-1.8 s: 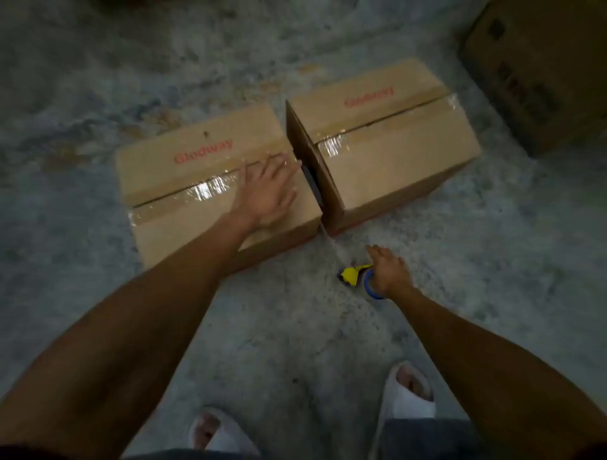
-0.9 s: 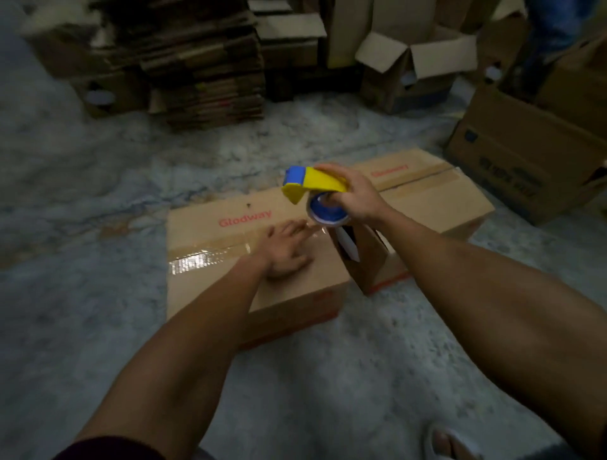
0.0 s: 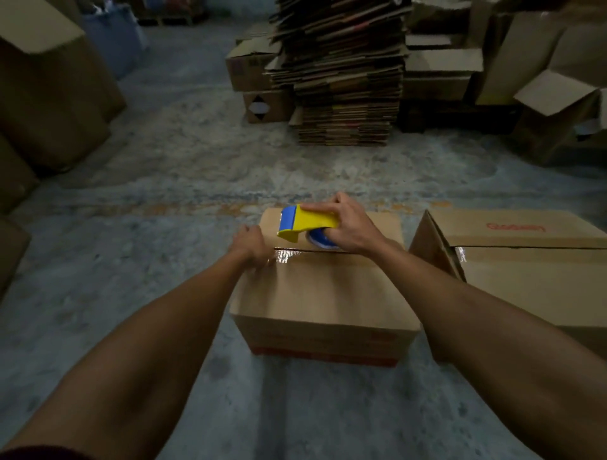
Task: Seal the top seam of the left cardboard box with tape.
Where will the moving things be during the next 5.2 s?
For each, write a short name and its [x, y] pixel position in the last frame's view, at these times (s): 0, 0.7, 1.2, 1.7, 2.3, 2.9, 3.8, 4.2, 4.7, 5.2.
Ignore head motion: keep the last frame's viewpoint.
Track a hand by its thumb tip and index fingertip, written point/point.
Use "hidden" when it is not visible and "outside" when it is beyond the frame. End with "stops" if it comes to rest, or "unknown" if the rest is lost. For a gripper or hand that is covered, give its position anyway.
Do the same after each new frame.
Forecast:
yellow and blue tape dispenser: [310, 225] [307, 218] [305, 223] [301, 227] [308, 245] [305, 246] [259, 248] [287, 248] [286, 249] [323, 250]
Glodway cardboard box with black mark: [326, 285] [326, 284] [326, 284] [326, 284] [326, 284] [326, 284] [284, 282] stops
left hand: [271, 250]/[256, 236] [286, 220]/[295, 229] [282, 227]/[283, 224] [262, 224]/[261, 226] [242, 239]/[238, 245] [248, 247]/[245, 254] [239, 243]/[222, 256] [235, 245]/[214, 252] [264, 247]/[266, 227] [298, 247]/[298, 228]
right hand: [325, 230]/[304, 205] [324, 225]/[303, 196] [325, 230]/[304, 201] [324, 235]/[299, 209] [298, 246]/[300, 225] [294, 246]/[298, 226] [244, 244]/[252, 231] [274, 244]/[277, 230] [271, 250]/[276, 234] [310, 250]/[310, 234]

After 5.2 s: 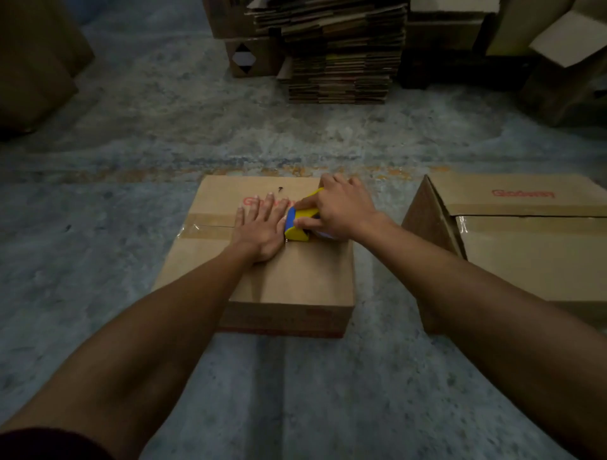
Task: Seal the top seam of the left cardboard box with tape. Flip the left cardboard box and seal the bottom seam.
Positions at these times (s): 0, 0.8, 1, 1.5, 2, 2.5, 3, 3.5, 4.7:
yellow and blue tape dispenser: [309, 221] [356, 222] [385, 226] [384, 232] [391, 226] [334, 200] [365, 201] [344, 203] [296, 207]
Glodway cardboard box with black mark: [264, 254] [266, 251] [265, 251] [265, 250] [265, 250] [268, 256] [322, 225] [301, 225] [298, 226]
left hand: [284, 218]/[284, 196] [323, 214]/[327, 195] [326, 217]/[326, 195] [342, 228]/[334, 199] [343, 229]/[334, 199] [229, 223]/[181, 224] [281, 218]/[238, 217] [252, 225]/[228, 224] [263, 197]/[263, 199]
right hand: [294, 221]/[295, 203] [343, 224]/[341, 202] [374, 228]/[369, 206] [366, 230]/[365, 211] [384, 225]/[391, 228] [333, 202]/[332, 207] [371, 205]/[371, 207] [348, 206]/[350, 206] [308, 213]/[290, 175]

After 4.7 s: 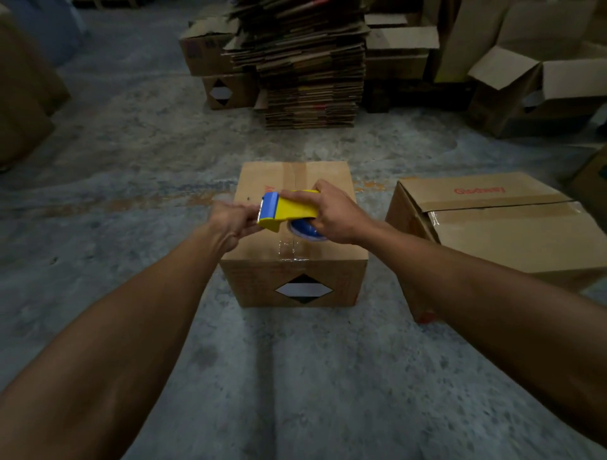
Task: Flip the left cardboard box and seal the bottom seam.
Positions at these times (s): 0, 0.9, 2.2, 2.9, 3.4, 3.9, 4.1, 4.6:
yellow and blue tape dispenser: [292, 212] [281, 241] [267, 235] [300, 229] [348, 222] [375, 228] [375, 230] [373, 241]
Glodway cardboard box with black mark: [295, 234] [295, 234] [295, 234] [291, 223] [287, 215] stops
left hand: [260, 207]/[260, 209] [212, 243]/[215, 250] [255, 260]/[243, 219] [299, 256]/[281, 215] [288, 249]/[274, 208] [322, 244]/[315, 212] [321, 243]/[314, 210] [325, 234]/[319, 207]
right hand: [303, 216]/[284, 184] [271, 244]/[265, 216] [252, 231]/[255, 217] [285, 228]/[290, 213] [336, 224]/[337, 211] [364, 226]/[362, 213] [362, 231]/[362, 217] [356, 233]/[364, 223]

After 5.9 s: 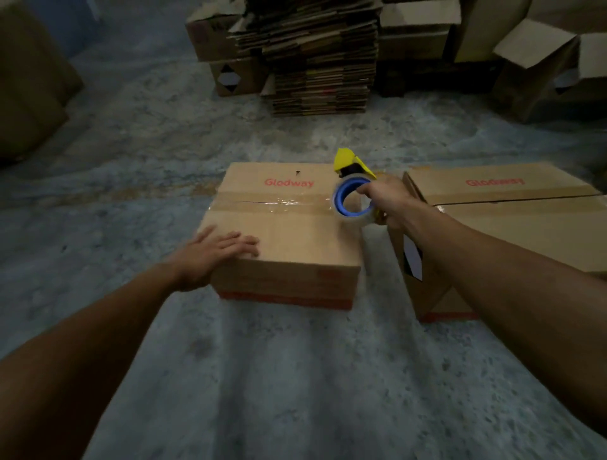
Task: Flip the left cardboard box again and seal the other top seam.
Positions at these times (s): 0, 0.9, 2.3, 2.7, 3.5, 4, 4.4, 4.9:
yellow and blue tape dispenser: [354, 190] [328, 193] [267, 205] [270, 197] [263, 219] [247, 230] [244, 234] [244, 233]
Glodway cardboard box with black mark: [286, 232] [280, 217] stops
left hand: [218, 268]/[259, 247] [232, 210]/[211, 208] [236, 191]/[252, 205] [247, 204]/[251, 205] [212, 224]/[211, 226] [201, 243]/[200, 242] [210, 254]/[216, 253] [222, 245]/[224, 216]
right hand: [358, 191]/[362, 192] [328, 192]/[336, 199] [277, 211]/[260, 179] [282, 204]/[264, 173] [258, 233]/[250, 195] [232, 238]/[230, 207] [223, 230]/[230, 208] [227, 232]/[228, 215]

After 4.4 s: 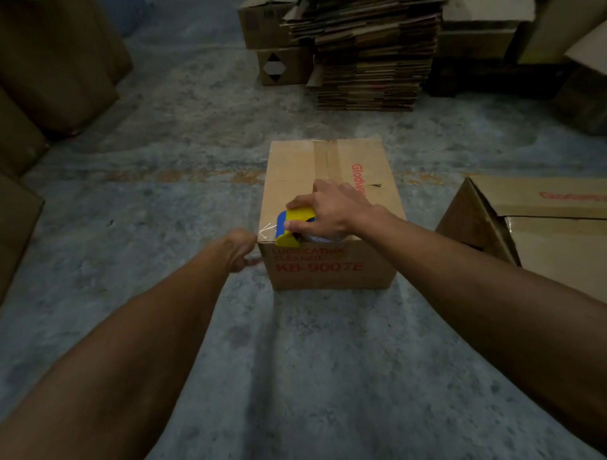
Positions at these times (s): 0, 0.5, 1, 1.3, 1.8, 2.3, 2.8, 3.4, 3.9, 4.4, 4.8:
yellow and blue tape dispenser: [303, 227] [302, 226] [342, 219] [335, 217] [360, 216] [367, 222] [379, 225] [411, 232] [410, 240] [426, 215] [369, 217]
Glodway cardboard box with black mark: [330, 214] [330, 214] [333, 211] [332, 208] [322, 203] [316, 203] [320, 204] [320, 203] [319, 202] [319, 202] [315, 206]
left hand: [260, 243]/[265, 243] [274, 236]/[277, 206] [281, 245]/[276, 207] [292, 248]/[287, 200] [296, 238]/[293, 201] [325, 241]/[319, 202] [352, 241]/[346, 206] [368, 243]/[369, 211] [368, 243]/[370, 212] [366, 243]/[368, 211] [275, 214]/[237, 199]
right hand: [284, 221]/[288, 198] [286, 224]/[286, 205] [327, 218]/[325, 200] [320, 215]/[317, 197] [346, 214]/[347, 195] [351, 220]/[353, 202] [365, 225]/[366, 205] [403, 237]/[400, 213] [402, 240]/[404, 218] [419, 216]/[422, 220] [371, 219]/[366, 228]

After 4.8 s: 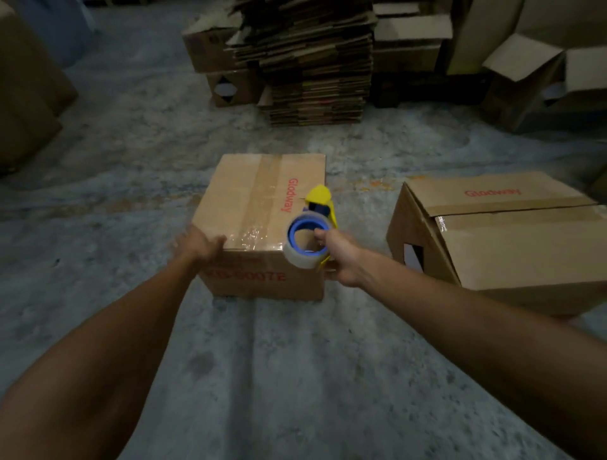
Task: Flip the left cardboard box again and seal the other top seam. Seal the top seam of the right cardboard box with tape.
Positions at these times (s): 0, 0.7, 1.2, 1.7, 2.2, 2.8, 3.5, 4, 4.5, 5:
yellow and blue tape dispenser: [311, 230] [342, 214] [317, 221] [358, 203] [552, 189] [509, 208] [465, 179] [462, 176] [463, 182] [462, 206]
Glodway cardboard box with black mark: [264, 224] [284, 245] [267, 260] [252, 257] stops
Glodway cardboard box: [497, 247] [497, 247] [497, 247] [497, 247] [507, 256] [466, 255] [479, 260] [491, 258] stops
left hand: [226, 236]/[186, 224] [249, 226]/[241, 224] [185, 232]/[176, 261] [293, 215]/[291, 209] [454, 214]/[437, 194] [412, 226]/[393, 212] [406, 188]/[415, 198] [421, 170]/[428, 178] [410, 184]/[412, 186] [378, 206]/[380, 213]
right hand: [314, 232]/[310, 241] [343, 215]/[341, 215] [323, 220]/[322, 219] [360, 204]/[360, 200] [555, 192]/[553, 204] [534, 212]/[523, 215] [466, 194]/[461, 154] [461, 192]/[453, 149] [470, 195]/[448, 167] [459, 208]/[443, 190]

